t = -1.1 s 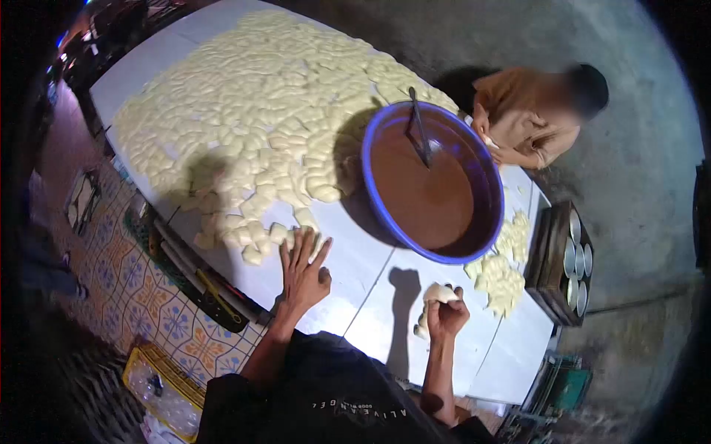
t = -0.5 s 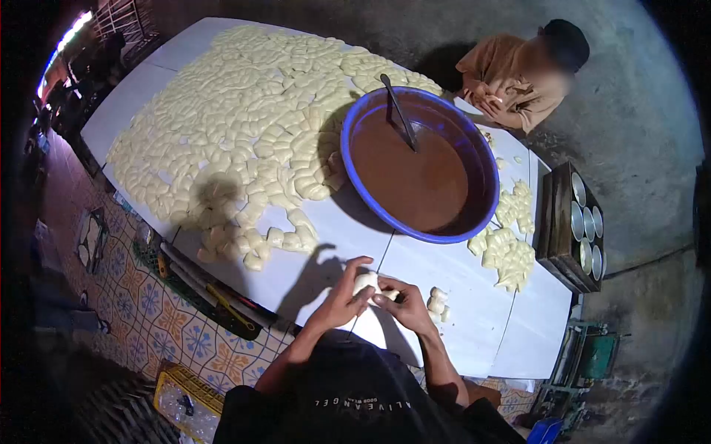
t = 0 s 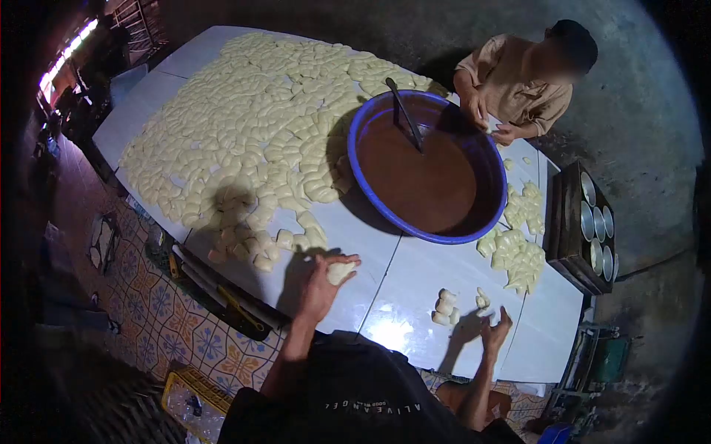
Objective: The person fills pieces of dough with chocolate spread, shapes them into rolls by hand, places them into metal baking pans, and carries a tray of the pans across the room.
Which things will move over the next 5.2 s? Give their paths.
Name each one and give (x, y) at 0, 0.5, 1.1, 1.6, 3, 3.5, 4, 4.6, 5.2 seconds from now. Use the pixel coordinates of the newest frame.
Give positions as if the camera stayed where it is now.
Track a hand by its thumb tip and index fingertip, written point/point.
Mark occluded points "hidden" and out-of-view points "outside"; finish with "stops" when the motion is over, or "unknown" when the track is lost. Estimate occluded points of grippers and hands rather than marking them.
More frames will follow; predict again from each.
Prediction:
pale dough piece: (340, 271) (437, 303) (503, 260) (481, 257) (465, 302) (467, 304) hidden hidden hidden
small pale dough piece: (482, 299) (482, 299) (482, 299) (482, 299) (482, 299) (475, 301) (455, 312) (456, 295) (457, 278)
left hand: (315, 254)/(348, 252) (424, 306)/(423, 288) (479, 229)/(489, 239) (482, 215)/(473, 238) (453, 306)/(445, 295) (446, 308)/(450, 300) (465, 313)/(464, 304) (465, 194)/(443, 213) (467, 278)/(462, 266)
right hand: (495, 308)/(499, 299) (435, 300)/(435, 289) (495, 299)/(470, 267) (478, 281)/(463, 267) (464, 309)/(467, 294) (479, 304)/(481, 295) (486, 308)/(476, 294) (484, 297)/(480, 266) (465, 295)/(466, 283)

